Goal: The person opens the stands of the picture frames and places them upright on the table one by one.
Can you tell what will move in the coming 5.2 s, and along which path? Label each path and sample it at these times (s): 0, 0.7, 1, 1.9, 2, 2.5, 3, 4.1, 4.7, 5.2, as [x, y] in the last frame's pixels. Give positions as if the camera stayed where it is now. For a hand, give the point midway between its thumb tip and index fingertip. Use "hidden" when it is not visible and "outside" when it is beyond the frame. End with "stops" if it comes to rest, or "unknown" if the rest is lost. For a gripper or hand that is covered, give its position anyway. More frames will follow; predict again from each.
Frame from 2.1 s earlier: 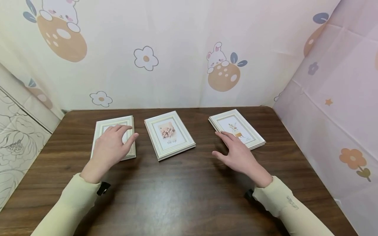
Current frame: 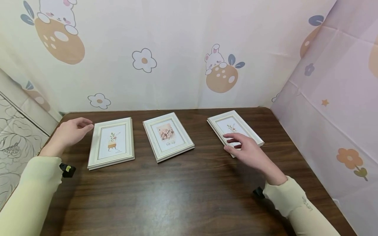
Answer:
left hand: [96, 123] [98, 123] [101, 124] [98, 125] [98, 124] [96, 123] [93, 120] [91, 116] [89, 116] [91, 112]
right hand: [230, 142] [221, 157] [219, 161] [222, 157] [223, 155] [229, 148] [232, 146] [227, 156] stops

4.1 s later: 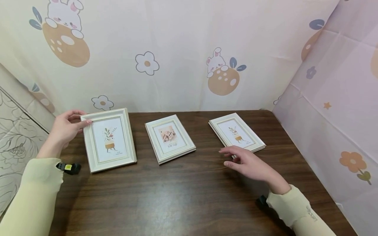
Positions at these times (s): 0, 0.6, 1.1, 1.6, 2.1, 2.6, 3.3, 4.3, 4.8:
white picture frame with potted plant print: [109, 140] [110, 141] [115, 139] [123, 138] [134, 141] [145, 146] [163, 157] [166, 164] [168, 166]
left hand: [95, 117] [92, 117] [94, 113] [102, 110] [113, 111] [125, 116] [147, 124] [154, 126] [155, 126]
right hand: [228, 158] [227, 159] [226, 156] [230, 151] [226, 154] [218, 159] [205, 159] [189, 167] [181, 167]

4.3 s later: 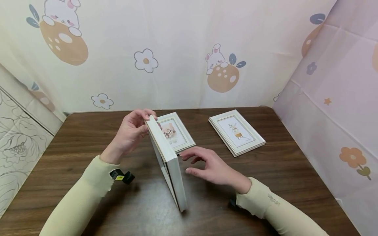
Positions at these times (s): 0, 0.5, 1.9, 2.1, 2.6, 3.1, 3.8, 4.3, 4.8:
white picture frame with potted plant print: [166, 162] [167, 164] [165, 164] [164, 164] [162, 163] [163, 163] [161, 163] [159, 159] [147, 151]
left hand: [153, 125] [154, 124] [152, 123] [151, 124] [150, 124] [151, 124] [149, 125] [144, 124] [129, 120]
right hand: [188, 165] [181, 165] [182, 163] [184, 162] [188, 160] [191, 160] [193, 160] [204, 157] [216, 150]

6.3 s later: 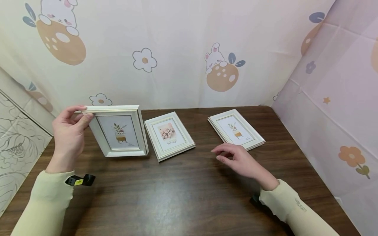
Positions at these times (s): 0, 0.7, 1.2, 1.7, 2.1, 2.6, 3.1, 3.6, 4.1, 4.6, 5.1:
white picture frame with potted plant print: [119, 133] [112, 128] stops
left hand: [93, 110] [87, 108] [87, 108] [89, 107] [87, 106] [66, 108] [81, 112] [113, 118] [138, 128] [159, 140] [165, 131]
right hand: [221, 156] [223, 157] [223, 156] [223, 155] [225, 155] [231, 148] [237, 143] [238, 144] [234, 148] [232, 149] [229, 149]

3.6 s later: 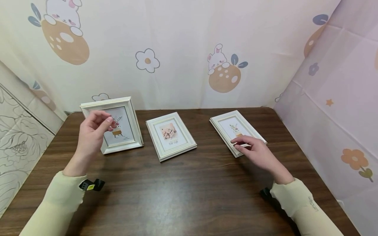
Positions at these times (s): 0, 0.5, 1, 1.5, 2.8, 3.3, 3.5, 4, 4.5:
white picture frame with pink bouquet print: [171, 135] [171, 135] [171, 135] [171, 135] [173, 136] [176, 139] stops
left hand: [115, 118] [140, 128] [160, 140] [167, 131] [158, 121] [164, 122] [166, 121] [168, 117] [170, 115]
right hand: [239, 145] [236, 149] [234, 150] [231, 150] [234, 148] [237, 143] stops

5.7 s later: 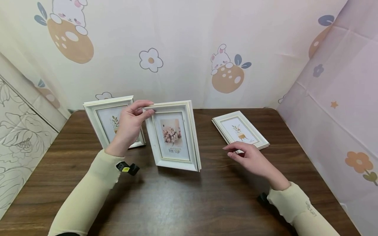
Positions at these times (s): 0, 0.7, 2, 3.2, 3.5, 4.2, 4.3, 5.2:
white picture frame with pink bouquet print: [172, 137] [170, 133] [167, 154] [166, 162] stops
left hand: [159, 107] [153, 107] [152, 119] [159, 122] [159, 122] [160, 123] [160, 123] [160, 126]
right hand: [232, 152] [227, 158] [215, 167] [190, 164] [188, 164] [187, 163] [188, 163] [202, 156]

